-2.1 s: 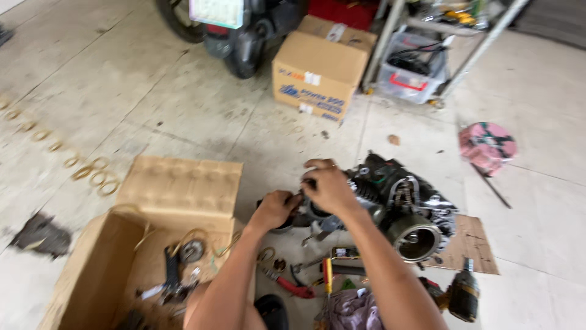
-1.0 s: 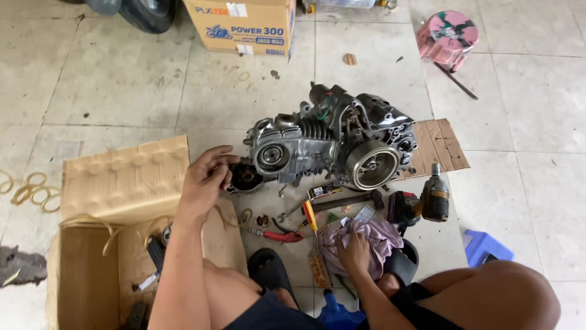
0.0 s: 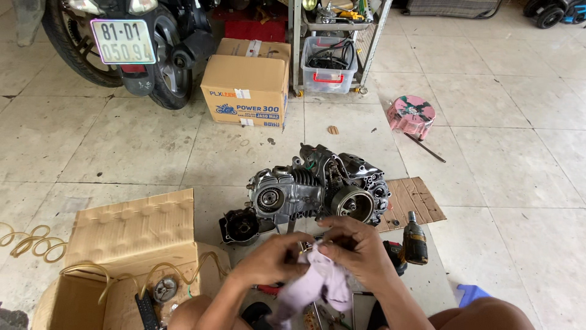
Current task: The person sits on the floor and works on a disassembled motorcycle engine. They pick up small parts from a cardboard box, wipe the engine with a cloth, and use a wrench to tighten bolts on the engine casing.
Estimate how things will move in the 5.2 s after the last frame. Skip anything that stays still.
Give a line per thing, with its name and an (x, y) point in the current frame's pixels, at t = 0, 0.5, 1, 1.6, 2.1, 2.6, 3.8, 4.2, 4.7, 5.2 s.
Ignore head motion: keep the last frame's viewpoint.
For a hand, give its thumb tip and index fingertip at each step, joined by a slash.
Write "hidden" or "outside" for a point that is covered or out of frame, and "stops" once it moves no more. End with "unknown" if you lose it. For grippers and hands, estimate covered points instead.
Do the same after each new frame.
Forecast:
lilac cloth: (316, 282) (243, 262) (223, 246) (221, 237) (243, 220) (231, 226) (268, 277) (309, 290) stops
left hand: (311, 271)/(315, 255) (314, 247)/(316, 240) (254, 250)/(256, 241) (242, 225)/(244, 217) (238, 197)/(242, 193) (225, 198)/(231, 194) (265, 268)/(267, 259) (286, 243)/(288, 244) (228, 173)/(235, 180) (225, 170)/(235, 179)
right hand: (318, 251)/(316, 227) (242, 258)/(240, 217) (232, 218)/(242, 224) (222, 255)/(222, 261) (226, 254)/(233, 262) (221, 259)/(225, 259) (271, 277)/(272, 277) (328, 262)/(321, 257) (405, 212)/(424, 204) (410, 260)/(417, 237)

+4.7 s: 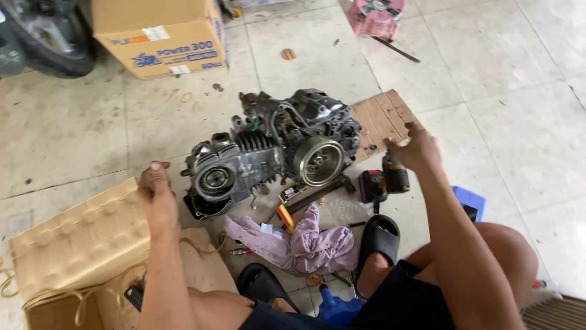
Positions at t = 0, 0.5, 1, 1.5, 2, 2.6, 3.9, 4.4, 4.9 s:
motorcycle engine: (275, 147) (275, 147) (270, 144) (266, 144) (274, 143) (283, 148) (289, 156) (287, 157) (308, 171)
cordless impact wrench: (390, 176) (394, 182) hidden hidden hidden hidden (503, 317) hidden hidden
left hand: (153, 162)/(169, 165) (148, 158)/(168, 163) (171, 148)/(180, 157) (166, 148)/(194, 158) (177, 156)/(193, 170) (195, 130)/(210, 141) (194, 132)/(205, 142) (197, 134)/(209, 143) (223, 135)/(231, 139)
right hand: (385, 146)/(405, 130) (395, 190)/(400, 163) (481, 245)/(481, 261) (434, 168)/(437, 155) (322, 89)/(315, 90) (348, 108)/(342, 102) (372, 115)/(361, 122) (366, 117)/(357, 125) (419, 152)/(391, 156)

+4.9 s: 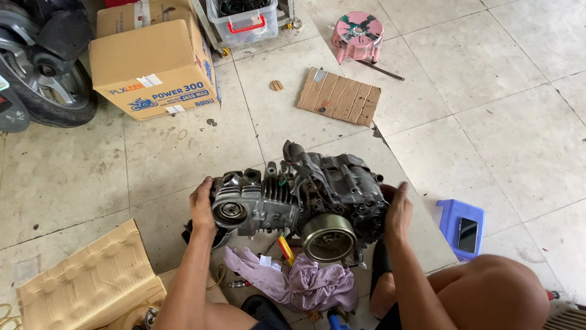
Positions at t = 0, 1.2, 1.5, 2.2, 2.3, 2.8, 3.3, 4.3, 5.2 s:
motorcycle engine: (298, 204) (335, 184) (338, 177) (343, 178) (342, 178) (335, 178) (342, 175) (334, 180) (335, 179)
left hand: (213, 177)/(222, 179) (256, 207)/(255, 227) (255, 209)/(253, 214) (217, 214)/(225, 206) (219, 207)/(227, 205) (241, 210)/(244, 205) (245, 213)/(249, 209) stops
right hand: (400, 179)/(376, 183) (340, 149)/(340, 143) (271, 214)/(269, 210) (257, 235)/(257, 225) (256, 237)/(254, 224) (255, 235)/(240, 226) (261, 230)/(243, 217) (269, 207)/(258, 196) (274, 204)/(264, 194)

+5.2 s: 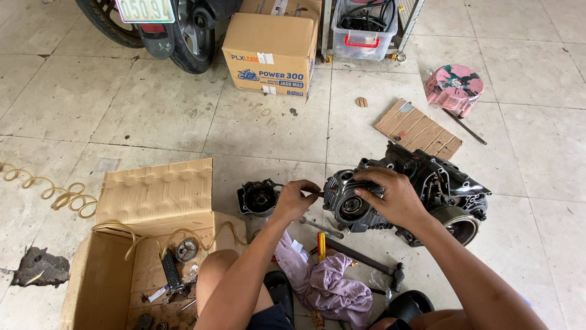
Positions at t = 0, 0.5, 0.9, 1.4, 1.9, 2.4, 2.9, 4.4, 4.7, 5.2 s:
lilac cloth: (328, 284) (328, 284) (319, 274) (304, 263) (307, 213) (315, 217) (312, 215) (309, 218) (310, 219) (301, 234)
left hand: (318, 193)/(319, 192) (318, 191)/(319, 200) (319, 194)/(318, 196) (295, 230)/(292, 231) (312, 200)/(313, 201) (311, 200)/(310, 204) (315, 203)/(319, 208) (307, 196)/(308, 207) (317, 189)/(310, 207) (297, 213)/(291, 211)
right hand: (358, 187)/(353, 174) (357, 192)/(353, 179) (324, 305)/(327, 295) (311, 246)/(310, 243) (299, 236)/(302, 226) (307, 238)/(309, 227) (305, 235)/(304, 228) (300, 237)/(299, 240) (301, 235)/(300, 230) (296, 244)/(301, 240)

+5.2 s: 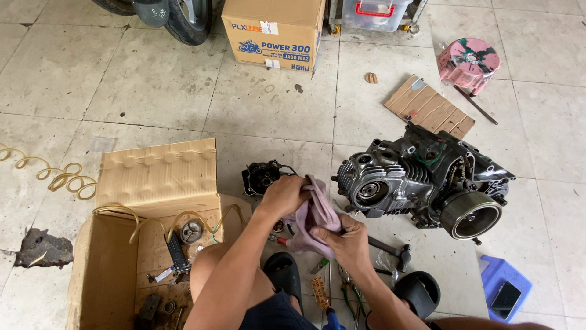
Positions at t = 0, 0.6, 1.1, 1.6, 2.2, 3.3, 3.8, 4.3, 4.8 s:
lilac cloth: (313, 217) (311, 233) (312, 232) (312, 231) (318, 242) stops
left hand: (311, 197)/(305, 194) (341, 160)/(339, 151) (340, 161)/(345, 151) (340, 167)/(348, 148) (344, 162)/(340, 158) (342, 164)/(337, 165) (342, 162)/(341, 161) (344, 160)/(338, 169) (338, 166)/(339, 166)
right hand: (313, 230)/(318, 225) (316, 263)/(311, 244) (317, 264)/(310, 247) (317, 269)/(308, 252) (349, 179)/(341, 180) (346, 181)/(346, 180) (348, 180)/(349, 177) stops

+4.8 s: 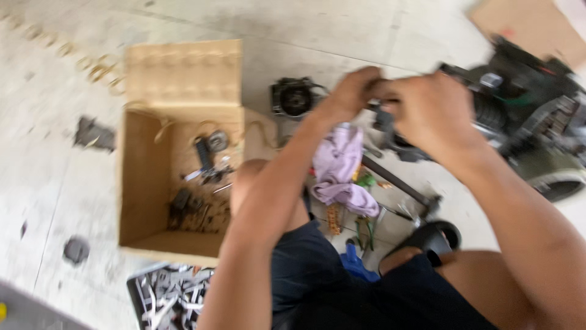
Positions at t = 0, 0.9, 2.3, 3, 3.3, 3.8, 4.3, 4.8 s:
lilac cloth: (341, 170) (341, 170) (318, 127) (327, 137) stops
green-handled screwdriver: (365, 181) (365, 181) (365, 181) (365, 181) (365, 179) (343, 180) stops
left hand: (377, 87)/(378, 88) (387, 86)/(379, 93) (337, 83)/(330, 107) (340, 99)/(328, 80) (342, 103)/(330, 86) (335, 111)/(331, 93) (332, 114)/(329, 97) (333, 117)/(331, 100)
right hand: (388, 106)/(381, 101) (391, 110)/(389, 93) (319, 121)/(326, 96) (346, 198)/(338, 191) (349, 193)/(345, 185) (348, 164)/(343, 166) (347, 178)/(347, 176) (347, 184)/(349, 181)

